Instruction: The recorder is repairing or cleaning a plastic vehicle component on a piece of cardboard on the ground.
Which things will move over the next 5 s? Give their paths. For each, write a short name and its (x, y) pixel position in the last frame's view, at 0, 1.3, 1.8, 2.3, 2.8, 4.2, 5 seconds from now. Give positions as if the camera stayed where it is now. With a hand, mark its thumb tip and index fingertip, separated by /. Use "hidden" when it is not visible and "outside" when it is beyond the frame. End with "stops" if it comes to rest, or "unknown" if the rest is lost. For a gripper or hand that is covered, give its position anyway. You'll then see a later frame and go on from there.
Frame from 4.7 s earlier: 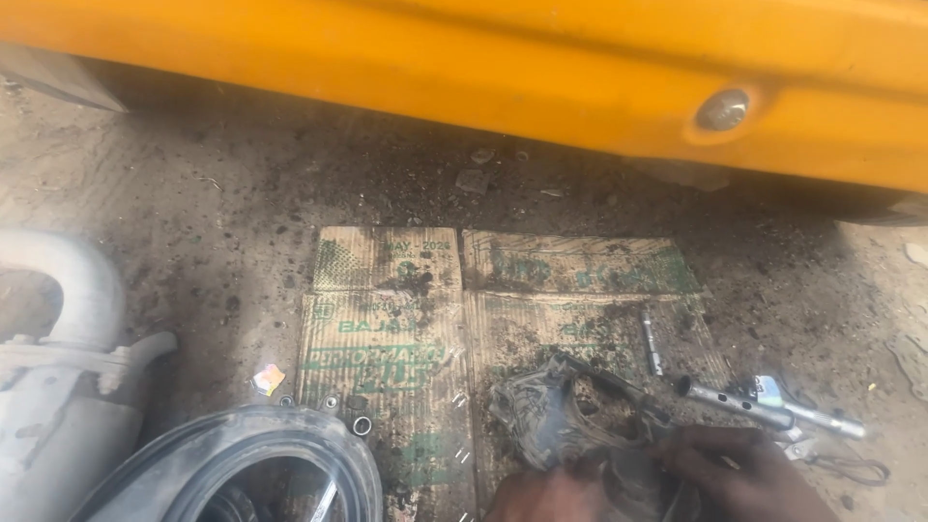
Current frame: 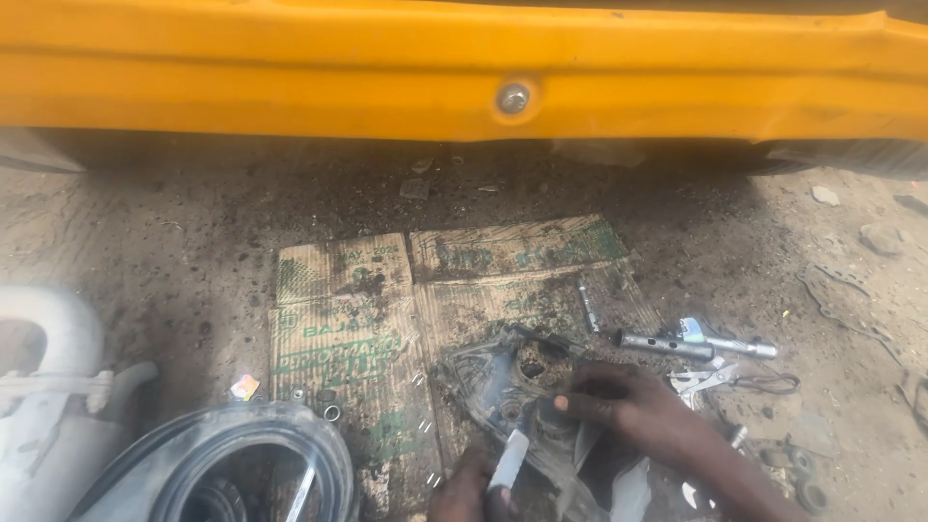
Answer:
flat metal scraper blade: (509, 461) hidden (535, 453) (554, 456) (556, 459) hidden hidden
left hand: (508, 485)/(498, 469) (561, 506)/(559, 483) (531, 455)/(529, 448) (548, 466)/(539, 465) (548, 467)/(533, 459) (523, 474)/(510, 444) (546, 499)/(524, 453)
right hand: (559, 404)/(568, 409) (566, 423)/(560, 412) (571, 415)/(562, 409) (570, 409)/(559, 404) stops

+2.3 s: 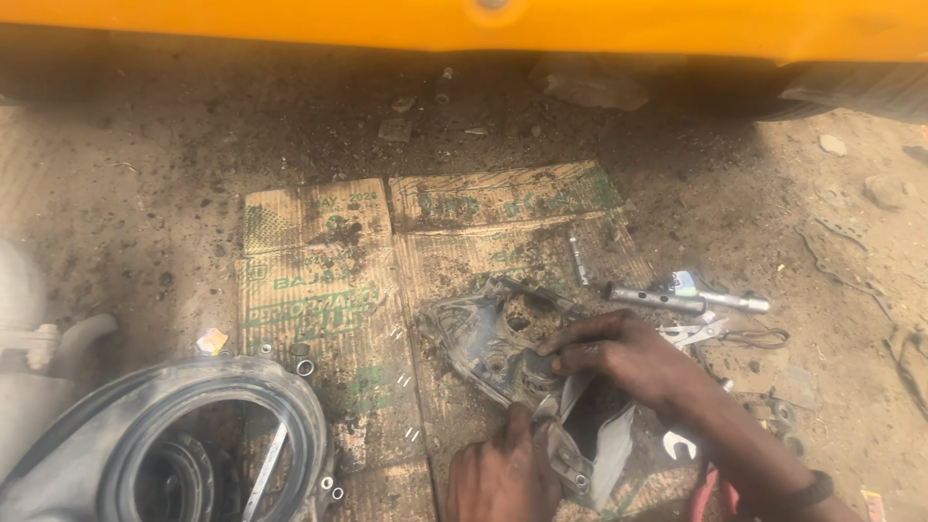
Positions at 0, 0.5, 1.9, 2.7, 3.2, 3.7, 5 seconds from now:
left hand: (532, 425)/(523, 424) (532, 426)/(516, 418) (506, 433)/(492, 403) (530, 457)/(507, 412) (527, 454)/(504, 408) (531, 451)/(507, 407) (534, 451)/(531, 420)
right hand: (556, 366)/(545, 361) (556, 367)/(546, 362) (556, 366)/(549, 359) (556, 359)/(549, 357) (558, 364)/(549, 354) (561, 361)/(559, 359) (570, 383)/(559, 369)

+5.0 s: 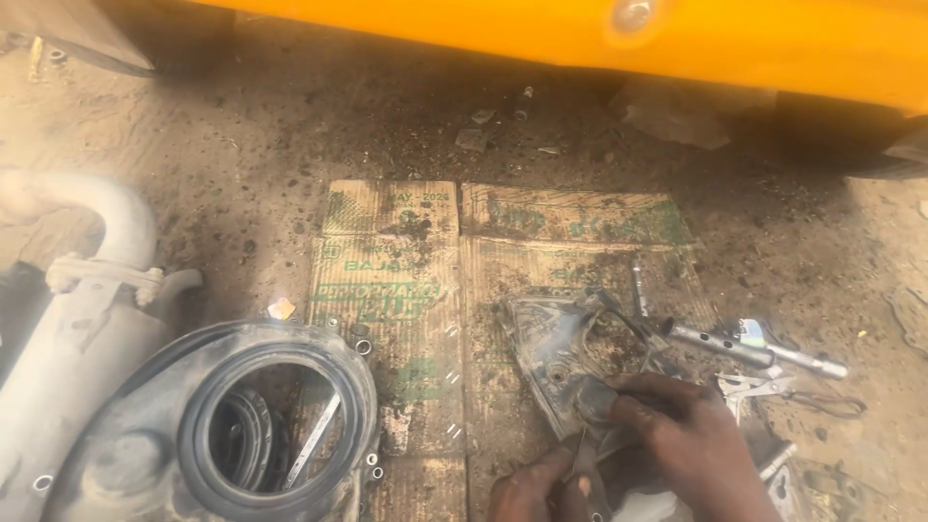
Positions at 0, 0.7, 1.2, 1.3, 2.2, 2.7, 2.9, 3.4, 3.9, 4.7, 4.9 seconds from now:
left hand: (572, 476)/(573, 444) (575, 471)/(576, 462) (571, 452)/(575, 445) (575, 456)/(577, 452) (571, 408)/(576, 410) (574, 422)/(574, 424) (574, 432)/(572, 436) (589, 454)/(595, 452) (580, 452)/(584, 449) (582, 464)/(563, 458) (585, 483)/(578, 443)
right hand: (621, 414)/(611, 398) (614, 411)/(618, 397) (620, 402)/(623, 394) (620, 400)/(617, 396) (628, 398)/(632, 395) (629, 387)/(620, 390) (629, 385)/(622, 388) (638, 386)/(622, 384) (643, 384)/(625, 381) (637, 386)/(627, 390) (641, 379)/(627, 383)

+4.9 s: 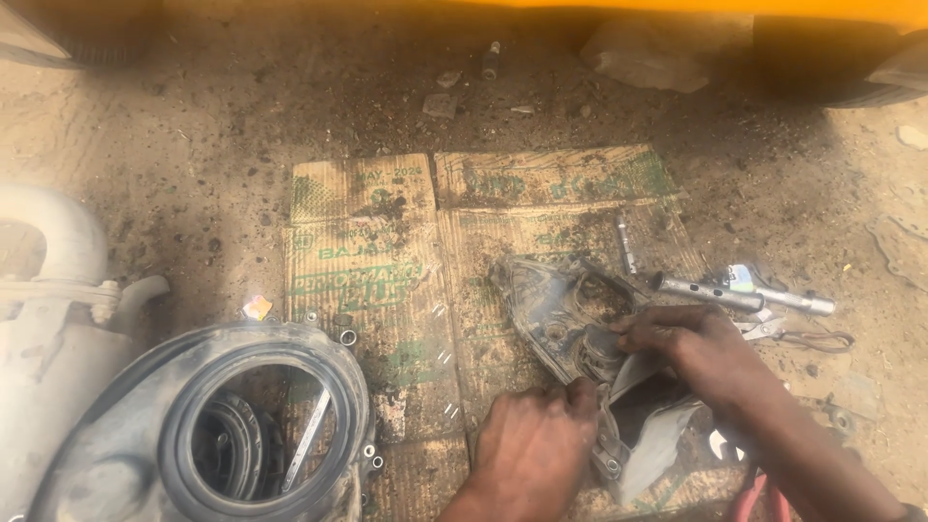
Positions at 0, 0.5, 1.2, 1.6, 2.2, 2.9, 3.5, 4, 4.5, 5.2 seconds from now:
dirty gray plastic engine shroud: (602, 362) (600, 364) (610, 367) (600, 364) (600, 364) (594, 367) (602, 365) (605, 369) (608, 365) (585, 408)
flat metal scraper blade: (583, 409) (584, 424) (572, 381) (564, 355) hidden hidden hidden hidden hidden (511, 460)
left hand: (581, 443)/(572, 404) (585, 419)/(563, 435) (564, 409)/(547, 405) (570, 412)/(557, 372) (545, 376)/(546, 375) (550, 459)/(556, 444) (551, 444)/(536, 433) (542, 452)/(541, 429) (478, 446)/(494, 419) (511, 480)/(498, 448)
right hand: (632, 333)/(617, 338) (634, 339)/(615, 340) (625, 340)/(607, 344) (626, 339)/(614, 342) (626, 337)/(613, 337) (626, 338)/(611, 338) (624, 337)/(612, 341) (632, 342)/(616, 343) (641, 335)/(625, 337) (641, 398)/(641, 373)

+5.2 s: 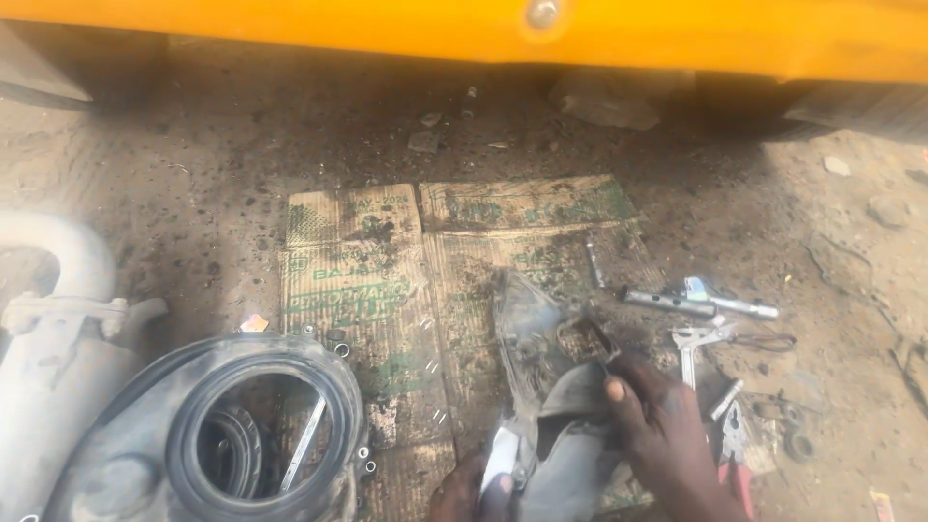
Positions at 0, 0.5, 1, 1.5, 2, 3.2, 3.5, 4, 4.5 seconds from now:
dirty gray plastic engine shroud: (563, 399) (556, 395) (563, 385) (563, 383) (568, 382) (566, 385) (560, 385) (558, 383) (553, 380)
flat metal scraper blade: (500, 458) (487, 428) (484, 432) (504, 416) (500, 425) (507, 398) (503, 417) (498, 420) (490, 400)
left hand: (501, 477)/(488, 449) (458, 459)/(474, 406) (461, 467)/(457, 449) (468, 440)/(470, 429) (481, 444)/(480, 450) (461, 417)/(482, 380) (449, 415)/(471, 399) (441, 419)/(467, 402) (437, 408)/(465, 383)
right hand: (607, 383)/(610, 367) (607, 394)/(607, 384) (608, 401)/(605, 373) (601, 409)/(599, 376) (606, 407)/(604, 373) (601, 411)/(604, 378) stops

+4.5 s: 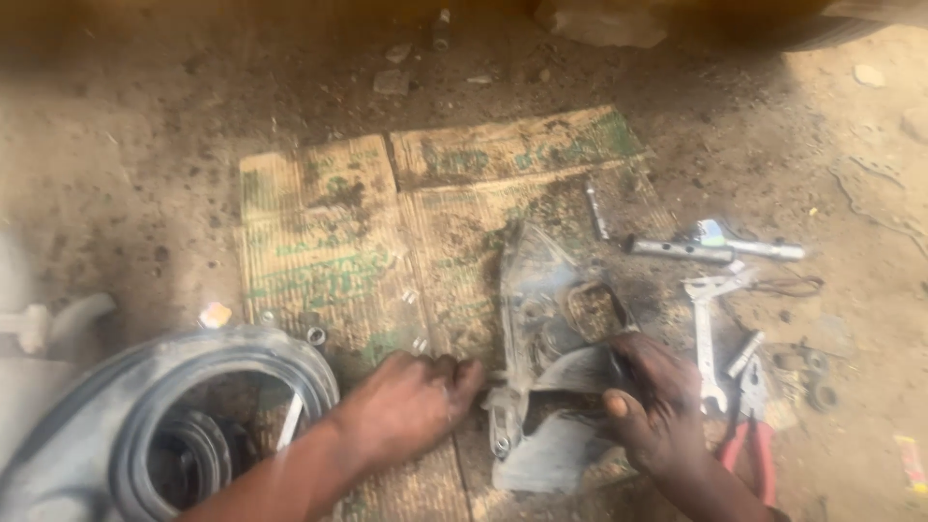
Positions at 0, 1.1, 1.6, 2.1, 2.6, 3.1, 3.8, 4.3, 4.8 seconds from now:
dirty gray plastic engine shroud: (561, 360) (574, 363) (570, 356) (571, 354) (574, 358) (572, 354) (619, 360) (653, 366) (598, 367)
flat metal scraper blade: (492, 380) (513, 399) (501, 403) (504, 394) (513, 390) (513, 392) (513, 396) (528, 393) (512, 414)
left hand: (433, 394)/(462, 363) (434, 410)/(475, 384) (423, 416)/(468, 385) (430, 409)/(471, 383) (444, 416)/(474, 376) (480, 443)/(480, 442) (467, 423)/(503, 387) (520, 420)/(508, 382) (511, 420)/(518, 409)
right hand: (618, 398)/(616, 351) (618, 398)/(614, 352) (611, 395)/(615, 351) (616, 387)/(616, 343) (618, 393)/(618, 347) (616, 388)/(621, 343) (742, 374)/(693, 342) (798, 369)/(729, 335) (653, 393)/(646, 359)

